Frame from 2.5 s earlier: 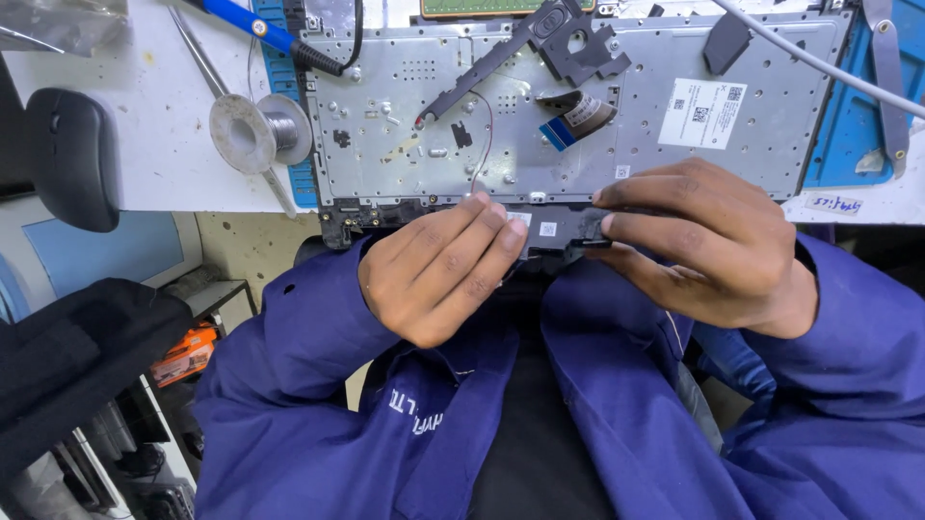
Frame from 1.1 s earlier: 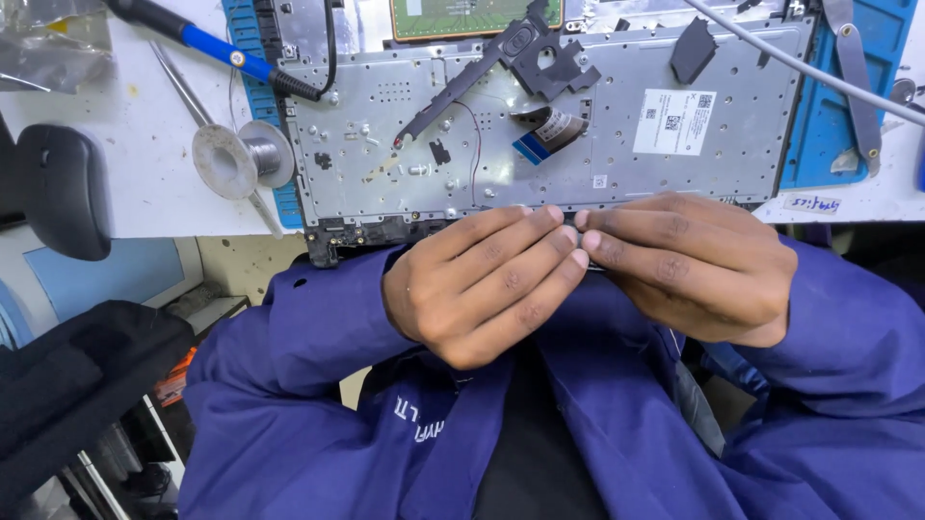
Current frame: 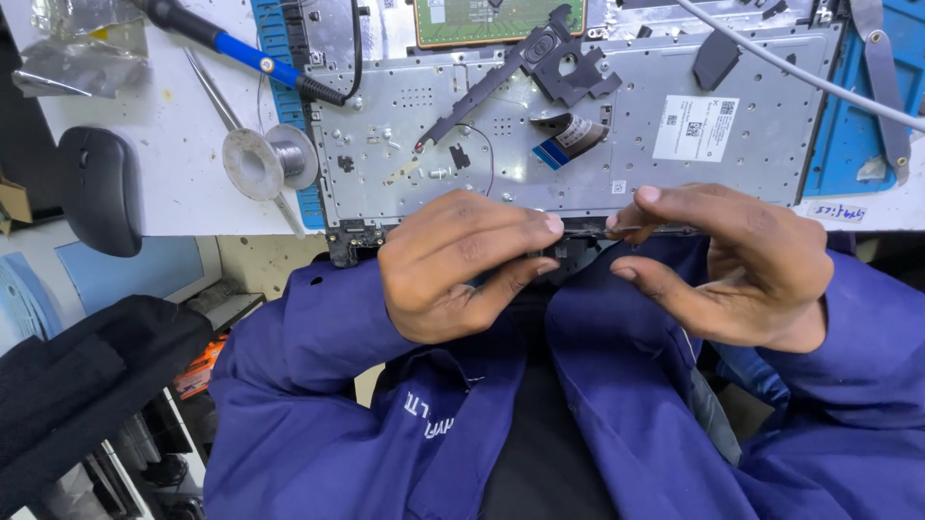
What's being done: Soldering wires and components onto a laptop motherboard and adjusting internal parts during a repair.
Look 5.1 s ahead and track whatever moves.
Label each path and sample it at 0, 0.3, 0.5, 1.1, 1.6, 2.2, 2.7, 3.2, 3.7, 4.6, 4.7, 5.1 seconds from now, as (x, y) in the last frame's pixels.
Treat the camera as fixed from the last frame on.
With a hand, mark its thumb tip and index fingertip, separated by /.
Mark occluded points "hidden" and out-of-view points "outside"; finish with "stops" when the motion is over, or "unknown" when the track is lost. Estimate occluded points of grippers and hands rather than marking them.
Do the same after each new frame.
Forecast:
black speaker module with wires: hidden hidden hidden (552, 232) (569, 201) (551, 204) (559, 202) (570, 203) stops
long black plastic speaker cover: (571, 231) (594, 225) (578, 190) (568, 177) (582, 236) (575, 238) hidden hidden hidden (544, 225) (547, 229) (525, 232)
left hand: (555, 254)/(553, 234) (559, 241)/(581, 235) (541, 200)/(557, 202) (563, 331)/(560, 144) (562, 235)/(562, 226) (544, 239)/(555, 227) (559, 237)/(560, 218) (563, 251)/(565, 222) (565, 256)/(569, 226) (536, 220)/(554, 194) (536, 220)/(554, 196) (557, 236)/(554, 214)
right hand: (610, 264)/(652, 196) (630, 238)/(643, 222) (649, 201)/(662, 182) (658, 184)/(653, 162) (616, 232)/(616, 226) (588, 253)/(603, 246) (584, 247)/(594, 237) (583, 249)/(589, 245) (580, 251)/(589, 253) (634, 228)/(613, 207) (640, 222)/(619, 202) (637, 223)/(611, 201)

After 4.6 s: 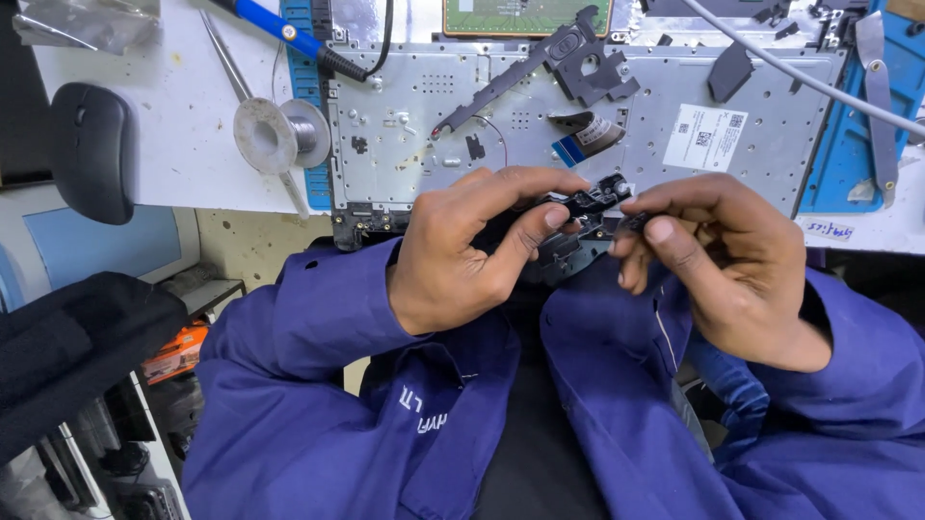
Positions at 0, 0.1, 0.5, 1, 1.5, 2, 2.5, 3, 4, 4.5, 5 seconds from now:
black speaker module with wires: (596, 195) (595, 195) (601, 195) (603, 194) (610, 191) (587, 201) (544, 149) (531, 147) stops
long black plastic speaker cover: (567, 217) (569, 220) (546, 223) (554, 222) (586, 209) (650, 275) (661, 219) (673, 165) (660, 151) stops
small black plastic strip: (637, 221) (638, 217) (635, 217) (645, 215) (671, 211) (751, 187) (764, 186) (713, 181) (687, 164) stops
left hand: (559, 211)/(579, 186) (559, 210)/(578, 188) (578, 229)/(576, 206) (576, 229)/(579, 212) (576, 224)/(599, 169) (627, 278)/(635, 256) (600, 234)/(618, 208) (654, 175)/(644, 179) (649, 184)/(648, 167) (646, 184)/(653, 157) (651, 181)/(656, 155)
right hand: (652, 226)/(631, 205) (658, 220)/(637, 201) (655, 221)/(629, 200) (657, 222)/(638, 193) (659, 221)/(677, 196) (724, 197)/(759, 162) (738, 196)/(764, 168) (698, 186)/(706, 169) (707, 181)/(684, 173) stops

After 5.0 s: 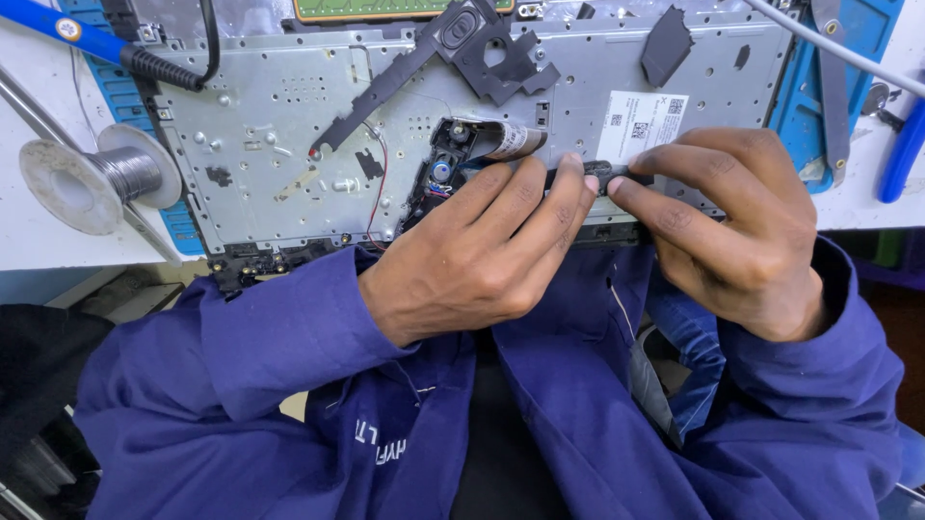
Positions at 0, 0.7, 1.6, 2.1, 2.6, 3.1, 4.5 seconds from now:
blue soldering iron: (46, 20) (46, 20) (46, 20) (46, 20) (46, 20) outside (900, 6)
left hand: (581, 210)/(586, 176) (584, 201)/(589, 174) (565, 204)/(573, 166) (554, 240)/(550, 209) (536, 203)/(559, 191) (547, 199)/(548, 210) (571, 212)/(587, 178)
right hand: (643, 194)/(617, 184) (647, 186)/(618, 178) (681, 177)/(638, 173) (620, 376)/(596, 339) outside/(127, 22) outside (861, 84)/(818, 45)

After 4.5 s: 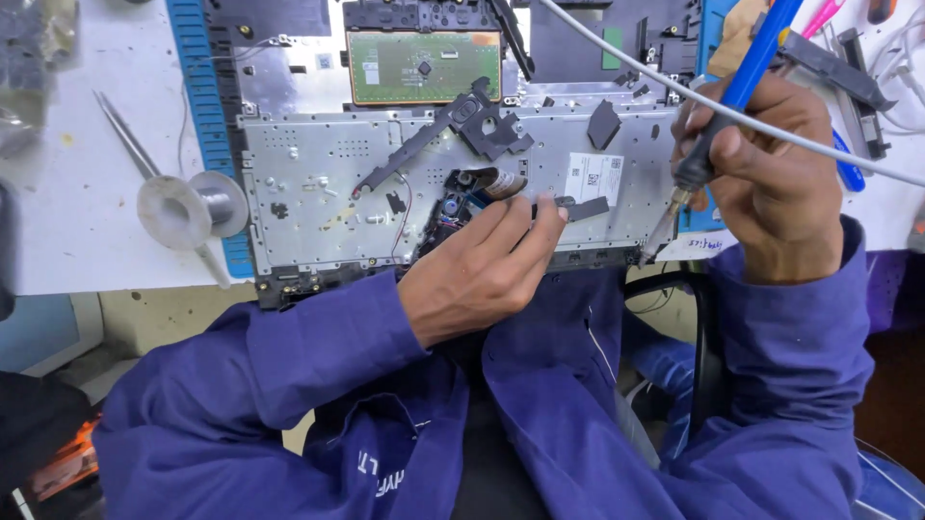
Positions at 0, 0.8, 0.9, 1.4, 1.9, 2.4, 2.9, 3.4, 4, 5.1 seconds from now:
long black plastic speaker cover: (558, 204) (561, 199) (563, 198) (570, 206) (571, 204) (564, 186) (559, 179) stops
blue soldering iron: (733, 101) (712, 117) (717, 115) (731, 113) (744, 85) (728, 93) (717, 106) stops
left hand: (550, 235)/(559, 210) (544, 231)/(560, 208) (547, 233)/(565, 208) (535, 245)/(571, 214) (540, 240)/(573, 214) (550, 224)/(565, 195) (550, 217)/(559, 185) stops
right hand: (719, 142)/(696, 124) (703, 153)/(667, 178) (700, 162)/(671, 179) (716, 165)/(668, 165) (689, 114)/(684, 123) (680, 96)/(679, 112) (663, 113)/(666, 122) (669, 115)/(669, 121) (664, 111)/(667, 117) (669, 113)/(672, 114)

